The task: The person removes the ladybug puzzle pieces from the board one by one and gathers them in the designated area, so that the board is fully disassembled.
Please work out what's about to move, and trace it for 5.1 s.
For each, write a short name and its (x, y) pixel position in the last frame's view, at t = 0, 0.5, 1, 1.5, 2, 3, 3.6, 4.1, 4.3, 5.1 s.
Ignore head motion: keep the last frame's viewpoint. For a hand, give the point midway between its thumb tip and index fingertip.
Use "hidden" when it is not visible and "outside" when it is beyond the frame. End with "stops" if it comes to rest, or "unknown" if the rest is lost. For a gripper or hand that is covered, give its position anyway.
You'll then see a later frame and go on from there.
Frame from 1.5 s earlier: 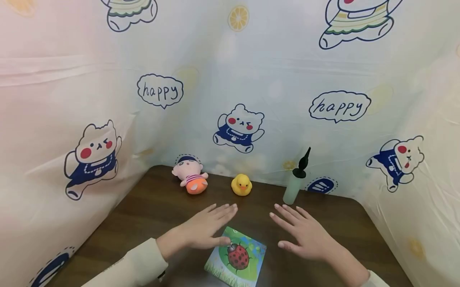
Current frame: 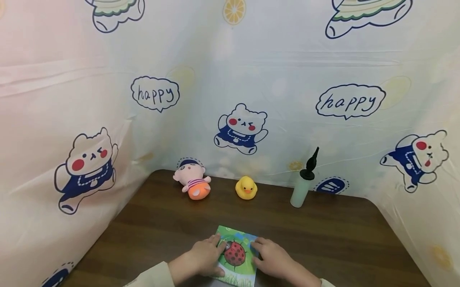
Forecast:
blue and green corner puzzle piece: (249, 242) (249, 242) (249, 242) (247, 235) (248, 236) (242, 232) (271, 221) (312, 233) (316, 234) (317, 237)
left hand: (220, 260) (217, 258) (217, 258) (217, 258) (217, 258) (227, 269) stops
right hand: (244, 253) (243, 244) (247, 245) (247, 242) (248, 244) (242, 242) (273, 223) (311, 231) (314, 231) (315, 230)

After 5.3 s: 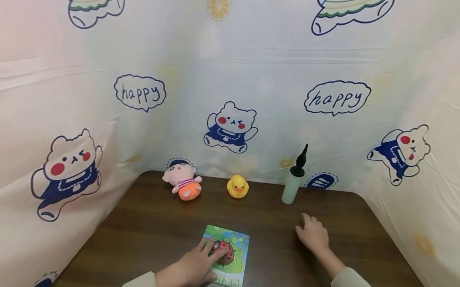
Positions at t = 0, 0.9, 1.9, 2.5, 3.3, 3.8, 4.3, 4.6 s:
blue, green and red edge puzzle piece: (228, 236) (228, 236) (228, 236) (228, 236) (225, 234) (226, 234) (267, 220) (280, 227)
left hand: (218, 266) (208, 257) (210, 255) (209, 254) (210, 253) (213, 260) stops
right hand: (293, 222) (223, 251) (227, 255) (225, 242) (222, 235) (224, 234) (266, 220) (279, 226)

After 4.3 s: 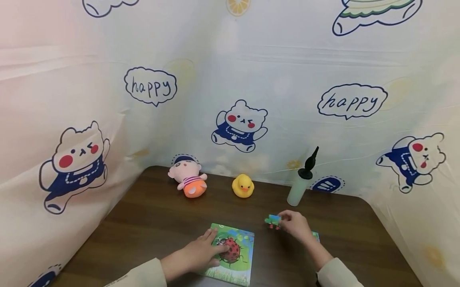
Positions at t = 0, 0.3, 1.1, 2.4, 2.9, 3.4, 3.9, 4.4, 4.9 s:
ladybug puzzle board: (229, 253) (229, 253) (229, 253) (229, 253) (229, 253) (229, 253) (229, 253) (215, 258) (212, 258)
blue, green and red edge puzzle piece: (274, 222) (286, 228) (287, 231) stops
green corner puzzle piece: (218, 230) (218, 230) (218, 230) (218, 230) (218, 230) (218, 230) (218, 230) (205, 234) (202, 236)
left hand: (219, 259) (218, 259) (214, 261) (193, 258) (192, 257) (191, 258) (195, 262) (196, 272) (195, 274)
right hand: (272, 221) (285, 227) (287, 230) (202, 253) (205, 253) (208, 242) (204, 243) (204, 243) (202, 239)

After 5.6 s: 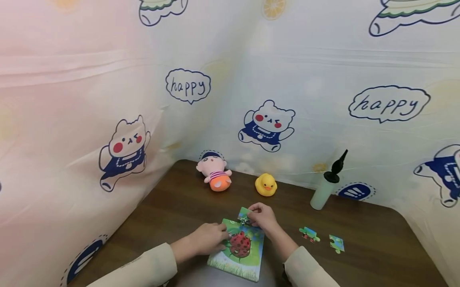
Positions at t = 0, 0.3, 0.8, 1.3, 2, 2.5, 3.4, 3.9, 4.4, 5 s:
green corner puzzle piece: (244, 216) (273, 217) (281, 223) stops
red and light green edge puzzle piece: (250, 250) (250, 250) (250, 250) (250, 250) (250, 250) (248, 245) (339, 258) (339, 262) (337, 263) (335, 264)
right hand: (242, 213) (269, 214) (278, 220) (259, 219) (240, 250) (244, 248) (336, 255) (338, 258) (300, 244) (230, 246)

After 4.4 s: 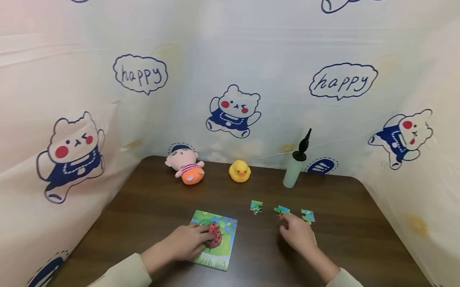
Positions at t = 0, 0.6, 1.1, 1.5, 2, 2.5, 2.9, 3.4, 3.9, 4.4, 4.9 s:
red black-spotted center puzzle piece: (213, 236) (213, 236) (211, 230) (213, 224) (237, 212) (281, 226) (282, 230) stops
left hand: (203, 242) (191, 241) (190, 248) (188, 257) (189, 256) unknown
right hand: (274, 225) (206, 239) (206, 235) (211, 223) (236, 207) (273, 219) (277, 226) (278, 226) (274, 217) (269, 211) (200, 234)

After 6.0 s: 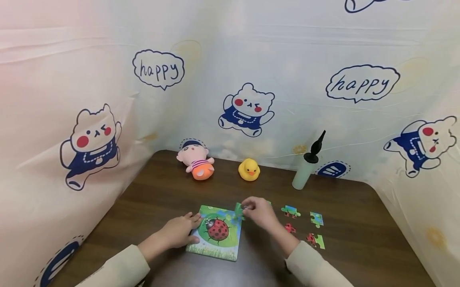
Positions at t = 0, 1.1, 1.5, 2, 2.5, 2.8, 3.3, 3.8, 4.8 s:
dark green edge puzzle piece with ladybug face: (239, 212) (257, 220) (263, 223) stops
light green and white corner puzzle piece: (229, 250) (229, 250) (229, 250) (227, 250) (228, 247) (230, 244) (285, 235) (321, 263) hidden
left hand: (195, 232) (194, 233) (203, 243) (206, 246) (207, 245) (208, 246) (209, 243) (209, 243) (196, 239)
right hand: (236, 209) (245, 223) (223, 248) (226, 251) (225, 250) (225, 248) (282, 235) (318, 262) (279, 243)

